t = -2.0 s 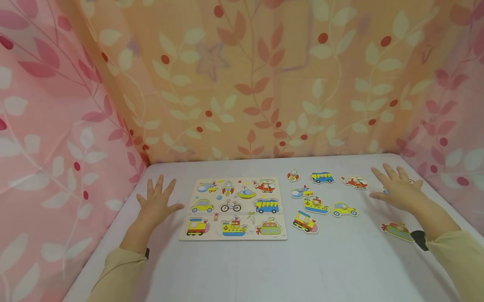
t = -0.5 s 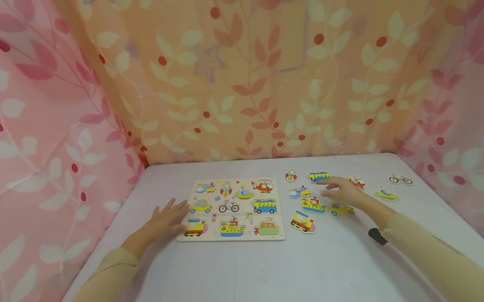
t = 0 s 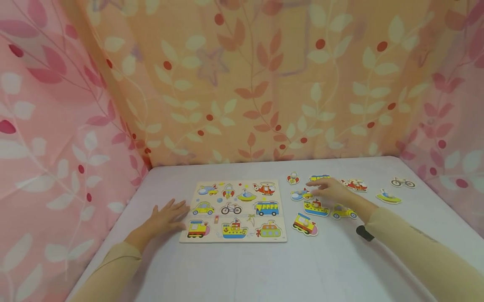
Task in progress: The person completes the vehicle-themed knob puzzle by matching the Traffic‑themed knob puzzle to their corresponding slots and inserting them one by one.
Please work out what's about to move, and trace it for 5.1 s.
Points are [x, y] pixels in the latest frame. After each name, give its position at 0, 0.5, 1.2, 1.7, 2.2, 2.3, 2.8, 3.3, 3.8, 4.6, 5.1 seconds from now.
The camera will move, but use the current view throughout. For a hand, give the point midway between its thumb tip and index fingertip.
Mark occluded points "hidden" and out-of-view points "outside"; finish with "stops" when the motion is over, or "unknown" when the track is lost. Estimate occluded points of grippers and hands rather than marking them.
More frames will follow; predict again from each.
blue and yellow airplane puzzle piece: [301, 195] [301, 195] [301, 196] [300, 196] [299, 194] [298, 193] [283, 187] [271, 187] [262, 186] [245, 187] [236, 187]
right hand: [308, 190] [300, 193] [299, 194] [299, 195] [298, 192] [295, 192] [281, 185] [270, 185] [261, 184] [244, 184] [235, 185]

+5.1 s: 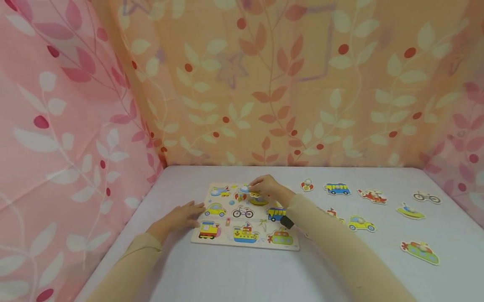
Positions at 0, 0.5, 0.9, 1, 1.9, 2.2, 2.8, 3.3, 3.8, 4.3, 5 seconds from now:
blue and yellow airplane puzzle piece: [249, 190] [237, 192] [231, 193] [229, 193] [219, 193] stops
right hand: [248, 188] [235, 191] [229, 191] [228, 191] [218, 191] [217, 191] [222, 191] [238, 186] [257, 179] [278, 181] [303, 179]

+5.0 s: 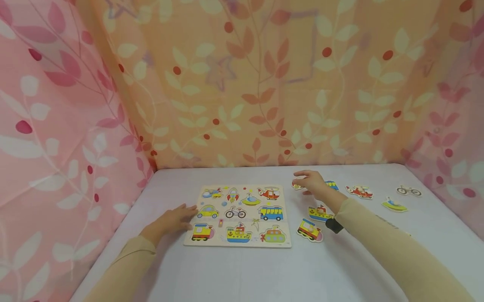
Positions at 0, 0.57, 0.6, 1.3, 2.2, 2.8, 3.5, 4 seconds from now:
small rocket puzzle piece: [297, 184] [297, 184] [297, 184] [297, 185] [296, 185] [296, 186] [280, 185] [271, 186]
right hand: [293, 178] [301, 182] [301, 182] [298, 183] [297, 185] [297, 186] [279, 185] [270, 185]

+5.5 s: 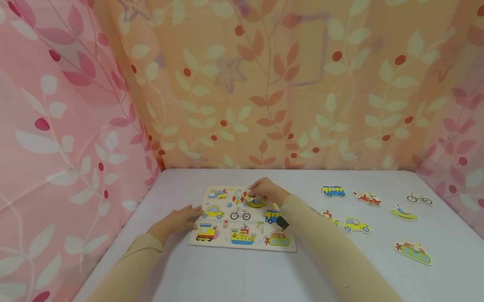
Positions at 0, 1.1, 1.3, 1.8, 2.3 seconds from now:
small rocket puzzle piece: [247, 193] [237, 197] stops
right hand: [247, 193] [237, 195] stops

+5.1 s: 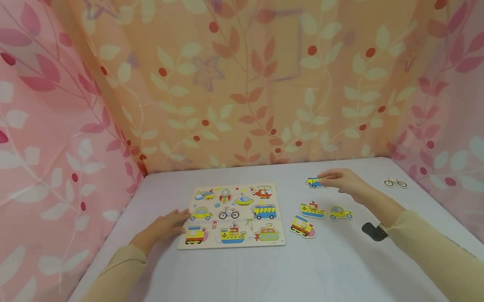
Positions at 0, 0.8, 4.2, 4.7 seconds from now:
right hand: [319, 180] [347, 186] unknown

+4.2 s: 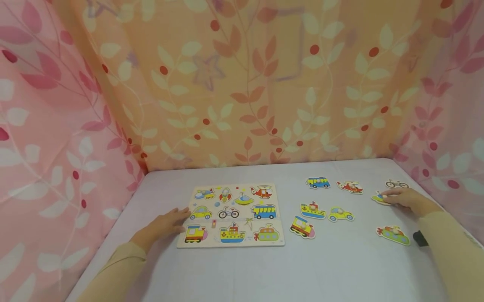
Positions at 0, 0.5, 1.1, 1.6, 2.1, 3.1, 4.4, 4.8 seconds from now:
yellow and blue flying saucer puzzle piece: hidden hidden [366, 196] [351, 194] [339, 194] [315, 195] [294, 198] [288, 198]

